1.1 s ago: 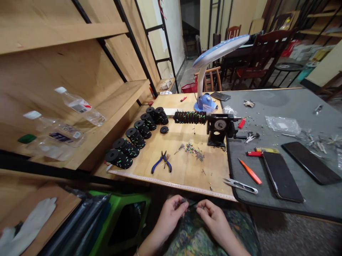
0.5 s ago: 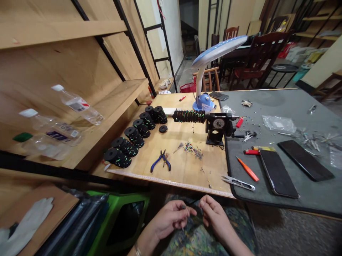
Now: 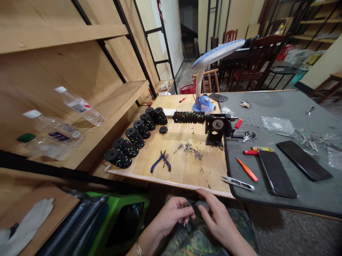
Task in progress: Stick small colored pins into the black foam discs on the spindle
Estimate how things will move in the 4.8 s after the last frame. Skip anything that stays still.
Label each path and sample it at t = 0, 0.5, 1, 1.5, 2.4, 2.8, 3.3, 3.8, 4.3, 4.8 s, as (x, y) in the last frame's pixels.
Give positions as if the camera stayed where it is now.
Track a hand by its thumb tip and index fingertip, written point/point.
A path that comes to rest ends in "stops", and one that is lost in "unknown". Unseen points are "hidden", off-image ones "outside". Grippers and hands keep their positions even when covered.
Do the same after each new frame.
left hand: (195, 210)/(193, 215) (195, 205)/(193, 211) (196, 206)/(192, 211) (199, 205)/(190, 210) (195, 195)/(191, 202) (193, 196)/(191, 202) (191, 202)/(194, 204) (192, 203)/(195, 206) stops
right hand: (200, 207)/(196, 194) (198, 210)/(197, 216) (198, 195)/(199, 201) (193, 199)/(194, 206) (198, 198)/(199, 208) (195, 199)/(198, 209) (196, 197)/(196, 205) (196, 197)/(195, 201) (201, 192)/(201, 199) (199, 196)/(201, 203)

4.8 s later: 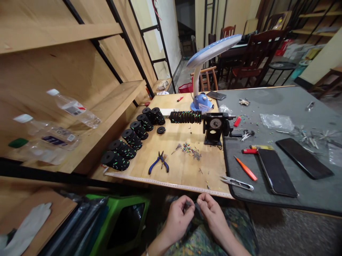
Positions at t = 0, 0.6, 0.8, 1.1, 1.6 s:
small black foam disc: (188, 206) (185, 200) (185, 199) (185, 198) (181, 194)
left hand: (194, 205)/(194, 209) (192, 198)/(193, 200) (191, 197)/(194, 199) (191, 197)/(193, 199) (186, 189)/(189, 192)
right hand: (198, 198)/(199, 204) (191, 207)/(196, 214) (191, 209)/(197, 214) (191, 207)/(191, 211) (198, 210)/(200, 213)

